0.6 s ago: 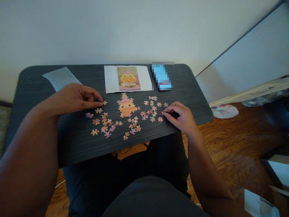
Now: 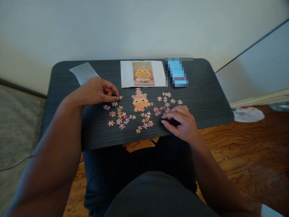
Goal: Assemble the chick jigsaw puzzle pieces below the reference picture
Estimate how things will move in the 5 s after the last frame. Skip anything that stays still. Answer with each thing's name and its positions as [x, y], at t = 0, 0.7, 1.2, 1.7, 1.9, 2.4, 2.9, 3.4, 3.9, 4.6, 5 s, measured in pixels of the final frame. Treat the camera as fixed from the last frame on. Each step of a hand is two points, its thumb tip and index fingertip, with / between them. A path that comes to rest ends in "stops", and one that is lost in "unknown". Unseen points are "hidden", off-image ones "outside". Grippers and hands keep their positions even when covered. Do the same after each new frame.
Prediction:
orange jigsaw piece: [150, 124] [150, 124] [152, 124] [152, 124] [152, 125] [154, 125] [155, 110] [152, 105] [154, 101] [149, 97] [148, 97]
right hand: [163, 121]/[163, 119] [152, 126]/[152, 123] [153, 126]/[154, 122] [152, 127]/[155, 123] [154, 125]/[155, 124] [156, 126]/[155, 123] [159, 116]/[158, 114] [156, 109]/[155, 107] [156, 102]/[154, 99] [149, 98]/[148, 97] [149, 98]/[146, 97]

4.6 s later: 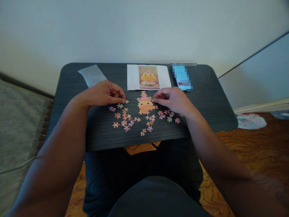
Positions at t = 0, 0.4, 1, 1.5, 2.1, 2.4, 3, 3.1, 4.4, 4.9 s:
orange jigsaw piece: [154, 100] [153, 100] [153, 99] [153, 98] [140, 99] [140, 100] [151, 93] [155, 96] [158, 98] [153, 98]
left hand: [125, 103]/[124, 102] [125, 102]/[124, 102] [125, 102]/[124, 102] [126, 101]/[125, 100] [141, 100]/[139, 103] [141, 102]/[137, 104] [141, 100]/[137, 103] [142, 100]/[138, 103] [142, 99]/[139, 102] [142, 100]/[140, 104]
right hand: [154, 101]/[153, 100] [154, 101]/[151, 100] [154, 101]/[150, 101] [152, 100]/[152, 99] [138, 102]/[142, 98] [139, 101]/[140, 97] [150, 95]/[150, 95] [154, 97]/[154, 97] [159, 99]/[156, 100] [154, 100]/[151, 99]

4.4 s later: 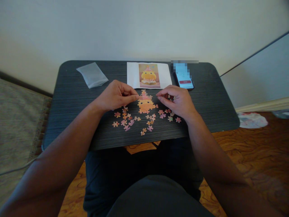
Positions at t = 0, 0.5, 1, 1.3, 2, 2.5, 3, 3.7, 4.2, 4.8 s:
orange jigsaw piece: [158, 97] [153, 97] [144, 99] [155, 102] [157, 102] [158, 102] [157, 101] [155, 102] stops
left hand: [142, 97]/[139, 101] [142, 99]/[140, 103] [144, 99]/[142, 103] [141, 98]/[141, 99] [140, 99]/[141, 100] [140, 100]/[141, 101] [140, 100]/[140, 101] [140, 102]/[141, 100] [141, 103]/[144, 104] unknown
right hand: [159, 98]/[157, 99] [155, 99]/[152, 98] [144, 102]/[146, 101] [155, 102]/[156, 104] [156, 102]/[156, 104] [158, 99]/[155, 102] [157, 100]/[156, 102] [155, 102]/[156, 103] [155, 103]/[156, 105] [154, 104]/[156, 105]

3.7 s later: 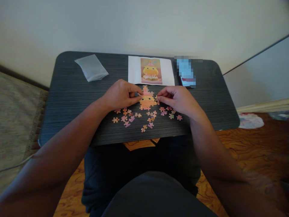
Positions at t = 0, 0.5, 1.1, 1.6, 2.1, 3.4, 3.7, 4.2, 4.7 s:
orange jigsaw piece: [156, 98] [156, 100] [155, 100] [155, 100] [157, 100] [156, 101] [156, 101] [158, 103] [158, 104]
right hand: [156, 99]/[157, 100] [156, 100]/[157, 102] [155, 101]/[157, 102] [155, 102]/[158, 102] [158, 103]/[158, 102] [159, 102]/[155, 102] [159, 102]/[155, 102] [158, 102]/[156, 102] [158, 106]/[158, 105]

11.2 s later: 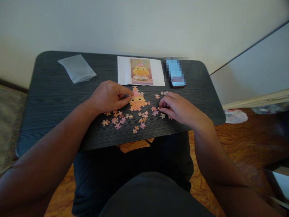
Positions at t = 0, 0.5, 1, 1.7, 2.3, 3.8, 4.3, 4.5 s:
pink jigsaw piece: [160, 108] [159, 104] [148, 100] [146, 98] [147, 98] [149, 105] [149, 107] [149, 108]
left hand: [131, 97]/[132, 97] [132, 98]/[132, 98] [132, 99]/[133, 101] [131, 99]/[132, 101] [132, 99]/[132, 101] [137, 102]/[136, 106] [136, 102]/[133, 107] [137, 102]/[134, 107]
right hand: [160, 109]/[161, 110] [161, 105]/[160, 106] [151, 99]/[148, 102] [148, 98]/[146, 99] [149, 99]/[147, 99] [149, 107]/[152, 107] stops

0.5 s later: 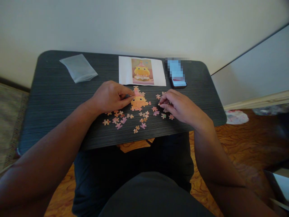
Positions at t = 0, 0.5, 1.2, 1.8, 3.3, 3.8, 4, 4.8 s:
pink jigsaw piece: [160, 104] [149, 100] [147, 98] [148, 98] [150, 105] [150, 107] [150, 108] [161, 104]
left hand: [133, 98]/[133, 98] [133, 99]/[134, 101] [132, 99]/[133, 101] [133, 99]/[133, 101] [138, 102]/[137, 106] [137, 102]/[134, 107] [138, 102]/[135, 107] [134, 100]/[135, 102]
right hand: [162, 105]/[161, 106] [152, 99]/[149, 102] [149, 98]/[147, 99] [150, 99]/[148, 99] [150, 107]/[153, 107] [150, 108]/[152, 108] [150, 108]/[153, 109] [162, 105]/[163, 105]

